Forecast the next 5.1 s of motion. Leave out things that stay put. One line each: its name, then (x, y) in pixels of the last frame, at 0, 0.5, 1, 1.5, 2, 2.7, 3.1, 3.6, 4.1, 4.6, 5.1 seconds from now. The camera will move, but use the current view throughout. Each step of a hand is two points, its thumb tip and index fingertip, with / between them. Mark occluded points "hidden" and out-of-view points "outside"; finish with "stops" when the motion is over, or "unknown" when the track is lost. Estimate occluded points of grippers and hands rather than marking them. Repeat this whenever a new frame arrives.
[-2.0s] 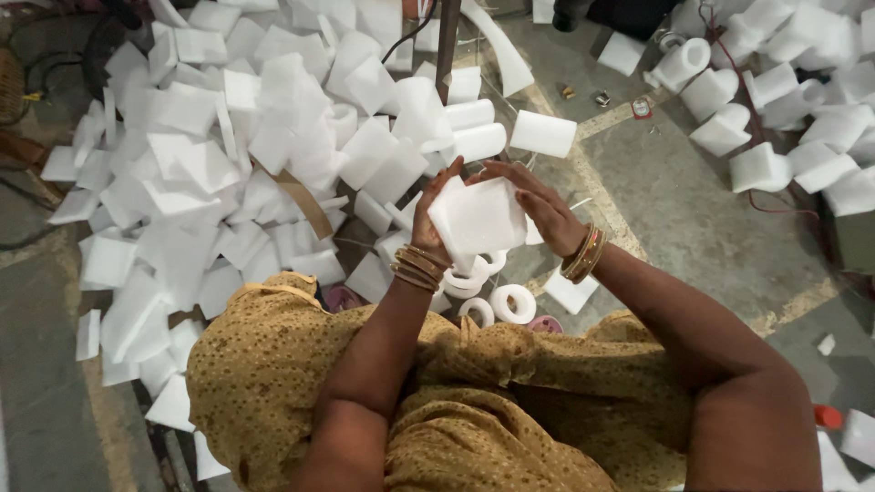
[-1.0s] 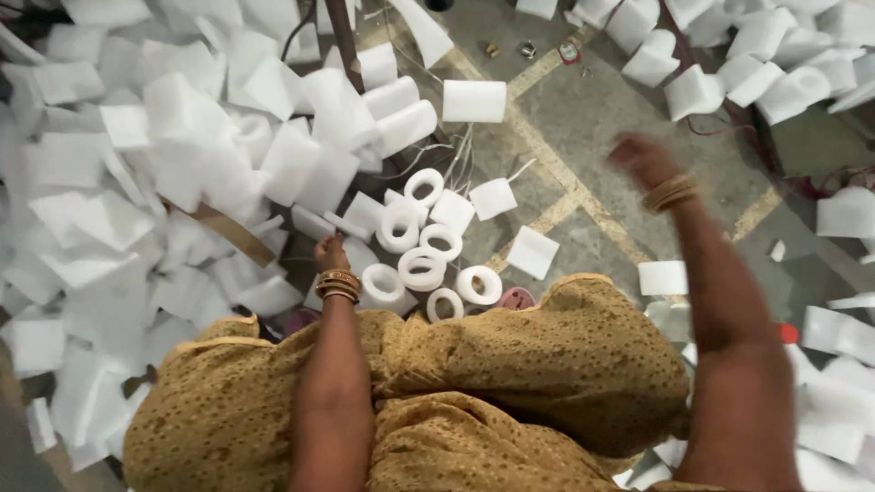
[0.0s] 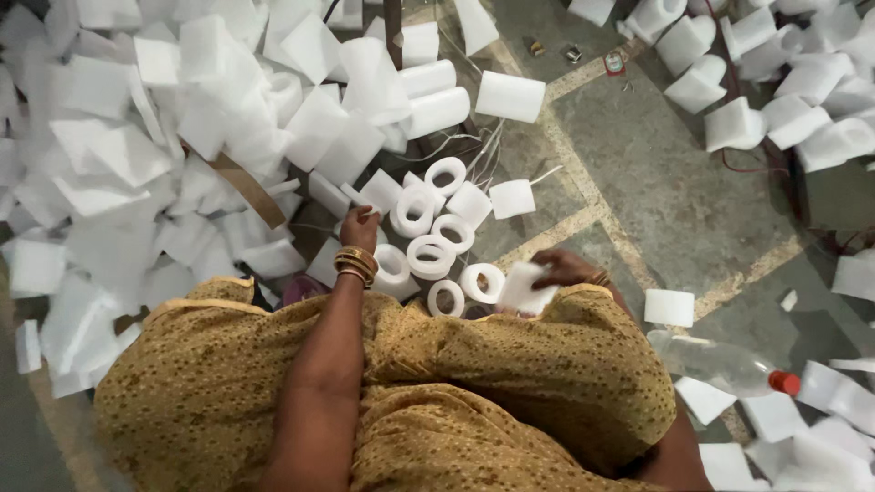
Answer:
white foam square: (524, 288) (487, 311) (465, 283) (351, 282) (379, 327) (371, 330) (390, 330) (406, 319) (431, 238) (431, 165) (419, 162)
white foam tube: (481, 282) (504, 271) (505, 232) (505, 157) (487, 184) (507, 162) (501, 168) (500, 160) (496, 99) (485, 66) (479, 61)
left hand: (379, 211)/(370, 205) (393, 206)/(385, 199) (449, 207)/(475, 194) (377, 172)/(397, 143) (413, 185)/(451, 162) (399, 197)/(444, 163) (402, 200)/(454, 166) (404, 195)/(463, 163) (414, 123)/(478, 102) (402, 86)/(460, 61) (389, 78)/(452, 52)
right hand: (535, 287)/(530, 269) (509, 312)/(511, 297) (523, 230)/(516, 215) (503, 198)/(517, 149) (485, 248)/(480, 229) (482, 229)/(528, 120) (486, 234)/(517, 130) (472, 235)/(525, 122) (475, 153)/(503, 75) (462, 115)/(503, 17) (453, 107)/(494, 8)

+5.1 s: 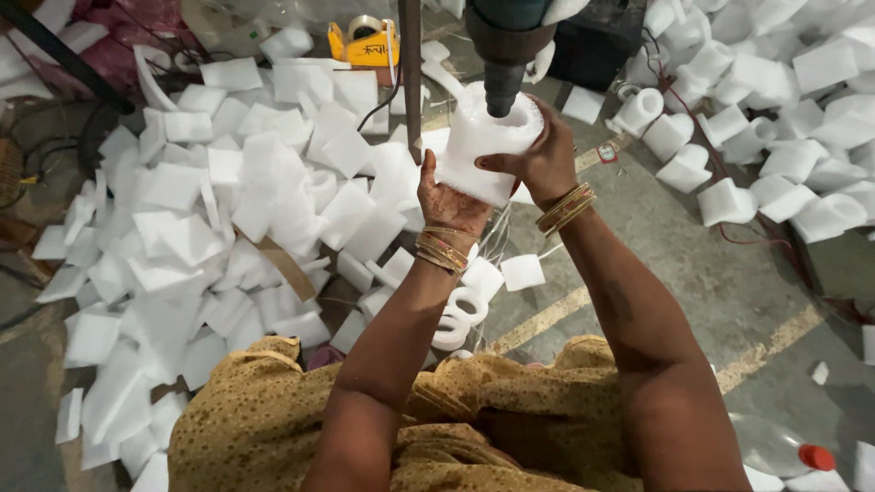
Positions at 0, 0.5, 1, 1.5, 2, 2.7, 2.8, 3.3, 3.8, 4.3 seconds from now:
white foam square: (469, 183) (455, 206) (395, 254) (409, 276) (396, 289) (393, 299) (394, 297) (389, 290) (400, 275) (398, 282)
white foam tube: (492, 137) (485, 166) (438, 249) (447, 279) (437, 286) (432, 297) (433, 296) (430, 287) (434, 264) (432, 270)
left hand: (426, 149)/(472, 130) (417, 173)/(457, 151) (381, 248)/(380, 200) (386, 281)/(386, 220) (366, 284)/(381, 220) (370, 259)/(405, 222) (370, 259)/(406, 221) (362, 278)/(381, 216) (387, 244)/(393, 211) (382, 242)/(408, 232)
right hand: (478, 164)/(504, 98) (471, 203)/(503, 125) (449, 271)/(465, 200) (455, 301)/(457, 239) (452, 283)/(451, 243) (437, 318)/(437, 261) (440, 318)/(438, 263) (441, 300)/(439, 246) (445, 224)/(432, 224) (450, 255)/(446, 240)

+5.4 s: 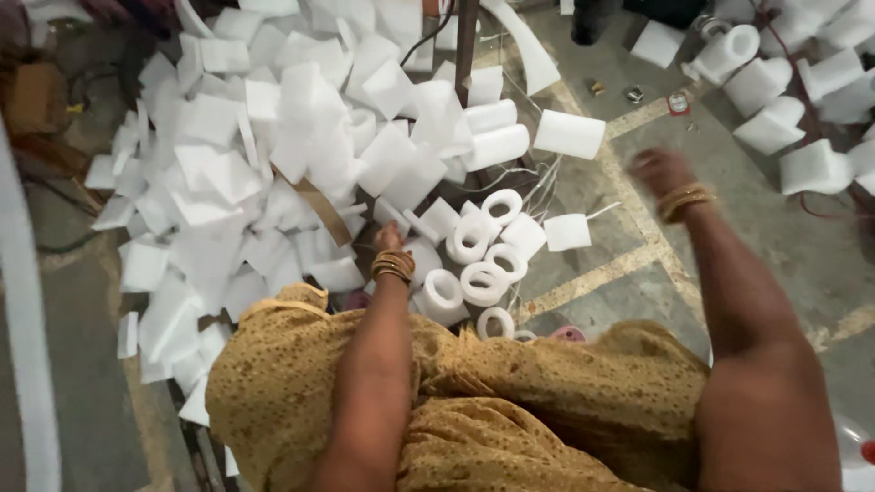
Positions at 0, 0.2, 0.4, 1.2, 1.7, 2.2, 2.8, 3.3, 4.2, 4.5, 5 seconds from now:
white foam square: (421, 228) (421, 228) (421, 228) (404, 229) (444, 208) (512, 233) (541, 238) (550, 189) (551, 110) (554, 112) (540, 154)
white foam tube: (469, 238) (469, 238) (469, 238) (487, 228) (494, 213) (556, 218) (573, 203) (575, 135) (597, 46) (601, 47) (584, 107)
left hand: (392, 211)/(396, 220) (402, 213)/(401, 215) (407, 216)/(392, 204) (431, 237)/(413, 227) (425, 207)/(430, 185) (491, 222)/(515, 204) (512, 209)/(546, 196) (489, 143)/(563, 138) (479, 68)/(566, 67) (480, 69)/(567, 66) (481, 109)/(551, 99)
right hand: (624, 169)/(633, 157) (545, 225)/(539, 206) (499, 255)/(476, 232) (487, 259)/(497, 233) (496, 253)/(510, 174) (544, 274)/(569, 161) (555, 243)/(588, 157) (561, 181)/(592, 96) (572, 93)/(614, 5) (573, 97)/(617, 8) (558, 163)/(602, 59)

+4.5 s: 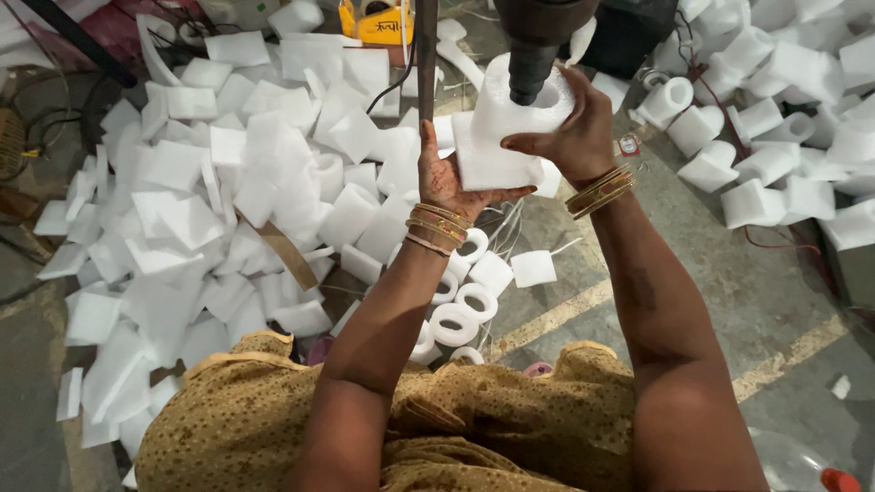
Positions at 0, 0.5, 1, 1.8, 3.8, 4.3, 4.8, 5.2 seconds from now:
white foam square: (488, 160) (476, 199) (445, 269) (433, 306) hidden hidden hidden hidden
white foam tube: (522, 104) (512, 157) (495, 276) (477, 300) hidden hidden hidden hidden
white foam square: (360, 264) (360, 264) (360, 264) (360, 264) (360, 264) (349, 271) (375, 241) (438, 234)
white foam tube: (492, 272) (492, 272) (492, 272) (492, 272) (492, 272) (492, 272) (485, 285) (473, 235)
left hand: (417, 122)/(499, 118) (418, 159)/(485, 148) (398, 270)/(449, 204) (401, 296)/(435, 220) (374, 246)/(345, 228) (354, 274)/(340, 269) (370, 253)/(352, 228) (424, 238)/(425, 214)
right hand: (501, 148)/(534, 70) (493, 208)/(525, 113) (511, 299)/(512, 231) (513, 275)/(490, 247) (631, 158)/(625, 150) (483, 285)/(484, 254) (480, 272)/(489, 251) (484, 266)/(486, 232)

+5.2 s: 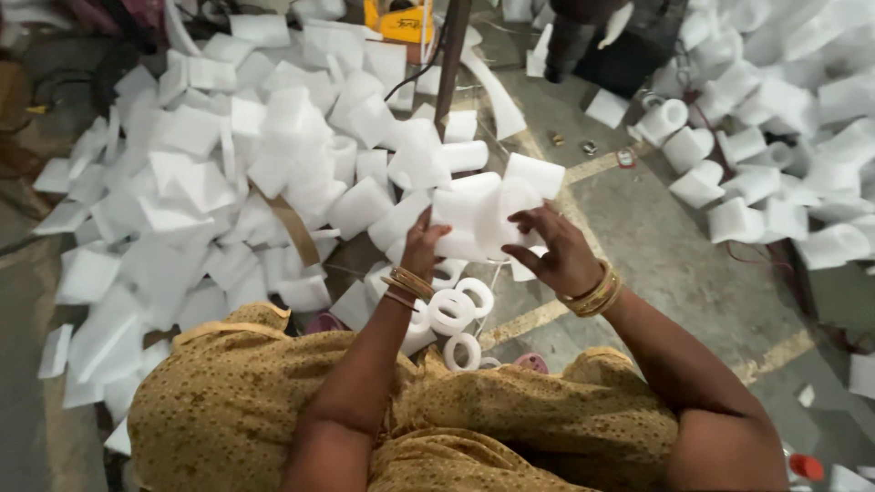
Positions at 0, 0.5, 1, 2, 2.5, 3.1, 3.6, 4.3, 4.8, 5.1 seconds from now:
white foam square: (459, 223) (489, 250) (509, 265) (507, 229) (528, 159) (516, 147) (503, 168) (485, 251) (497, 258) (496, 266)
white foam tube: (509, 216) (525, 236) (545, 262) (549, 202) (572, 107) (569, 84) (553, 129) (540, 268) (558, 287) (554, 286)
left hand: (444, 226)/(446, 204) (467, 226)/(503, 221) (482, 223)/(527, 221) (470, 198)/(529, 200) (479, 116)/(543, 117) (463, 106)/(535, 109) (460, 128)/(523, 131) (445, 245)/(491, 183) (468, 263)/(503, 184) (471, 258)/(498, 184)
right hand: (506, 254)/(511, 221) (516, 283)/(535, 249) (547, 305)/(549, 198) (529, 246)/(556, 169) (545, 157)/(576, 81) (537, 137)/(570, 71) (525, 177)/(560, 108) (549, 279)/(543, 212) (574, 269)/(569, 198) (573, 254)/(558, 196)

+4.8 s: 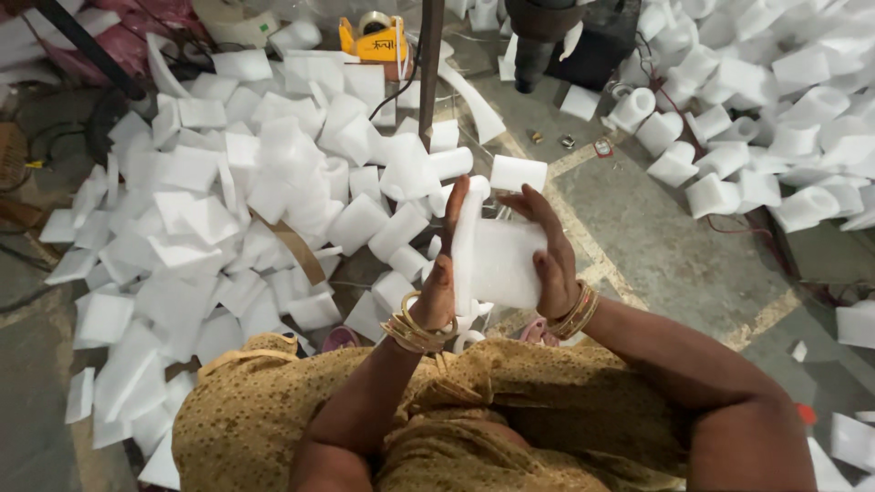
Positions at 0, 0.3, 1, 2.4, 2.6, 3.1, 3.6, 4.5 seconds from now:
white foam square: (466, 250) (467, 258) (449, 261) (449, 243) (448, 243) (498, 304) hidden hidden
white foam tube: (507, 262) (506, 264) (484, 256) (483, 242) (482, 243) (515, 278) hidden hidden
left hand: (436, 256)/(465, 181) (440, 252)/(461, 182) (462, 234)/(454, 192) (457, 223)/(451, 206) (452, 223)/(450, 210) (400, 242)/(402, 250) (341, 261)/(346, 270) (316, 246)/(302, 229)
right hand: (537, 251)/(527, 187) (536, 238)/(519, 187) (499, 223)/(490, 192) (499, 221)/(482, 213) (502, 219)/(480, 213) (519, 275)/(525, 272) unknown

